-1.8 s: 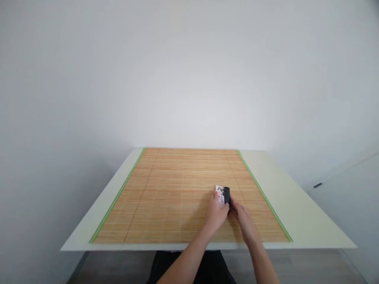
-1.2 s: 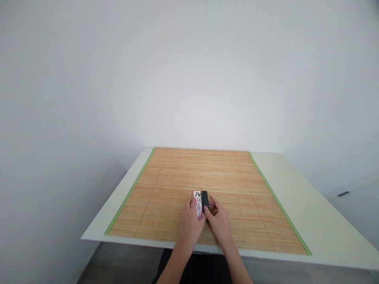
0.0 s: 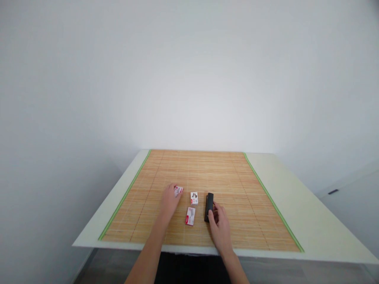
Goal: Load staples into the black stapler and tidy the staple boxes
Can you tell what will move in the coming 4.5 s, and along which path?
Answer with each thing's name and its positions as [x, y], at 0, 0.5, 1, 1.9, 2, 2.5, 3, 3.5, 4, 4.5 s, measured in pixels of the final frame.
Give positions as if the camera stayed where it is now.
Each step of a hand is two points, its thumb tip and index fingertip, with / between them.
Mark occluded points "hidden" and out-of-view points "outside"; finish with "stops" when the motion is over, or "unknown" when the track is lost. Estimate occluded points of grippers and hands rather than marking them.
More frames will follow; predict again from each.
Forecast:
red and white sliding staple box: [190, 216] [191, 216] [192, 212] [198, 223] [198, 223] [199, 224] [204, 224] [203, 221] [200, 221] [196, 220]
left hand: [180, 191]/[179, 185] [187, 210]/[188, 203] [194, 209]/[192, 199] [201, 222]/[198, 207] [203, 225]/[198, 207] [197, 233]/[197, 223] [199, 233]/[199, 219] [190, 228]/[191, 219] [194, 219]/[192, 208] [197, 226]/[192, 209]
right hand: [212, 211]/[213, 202] [207, 212]/[214, 201] [217, 222]/[217, 215] [214, 199]/[214, 194] [226, 201]/[226, 196] [217, 220]/[217, 220] unknown

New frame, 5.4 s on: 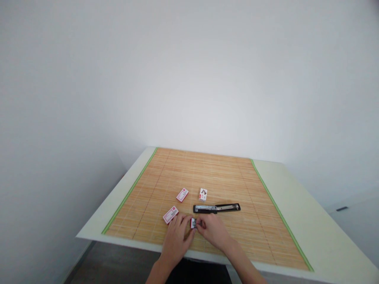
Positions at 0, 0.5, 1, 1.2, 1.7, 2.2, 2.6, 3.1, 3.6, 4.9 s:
black stapler: [216, 208] [216, 208] [216, 208] [216, 208] [214, 207] [205, 209] [215, 212] [212, 217] [208, 218] [208, 217]
red and white sliding staple box: [195, 223] [206, 225] [207, 223] [206, 224] [206, 224] [206, 224] [197, 222] [198, 224] [201, 224] [166, 197]
red-edged staple box: [182, 195] [182, 195] [182, 195] [182, 195] [182, 195] [182, 195] [182, 195] [182, 195] [182, 195] [161, 185]
left hand: [193, 230]/[195, 219] [192, 231]/[193, 218] [202, 234]/[201, 218] [202, 229]/[199, 213] [201, 227]/[199, 211] [203, 231]/[201, 213] [199, 225]/[201, 212] [200, 236]/[201, 216] [202, 234]/[205, 217] [171, 201]/[170, 186]
right hand: [200, 226]/[198, 227] [216, 226]/[214, 218] [214, 231]/[210, 221] [219, 228]/[218, 221] [229, 207]/[226, 200] [208, 213]/[204, 204] [219, 214]/[216, 207] [212, 219]/[212, 218] [208, 221]/[208, 217] [209, 221]/[209, 219]

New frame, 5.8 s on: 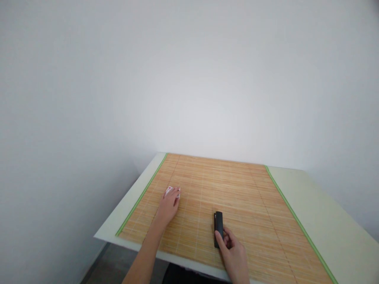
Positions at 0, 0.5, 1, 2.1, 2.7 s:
black stapler: [219, 228] [197, 216] [182, 209] stops
left hand: [177, 198]/[183, 192] [170, 197]/[172, 188] [172, 197]/[174, 190] [178, 205]/[178, 189] [170, 196]/[172, 190]
right hand: [219, 233]/[219, 230] [198, 233]/[198, 214] [182, 225]/[186, 210] stops

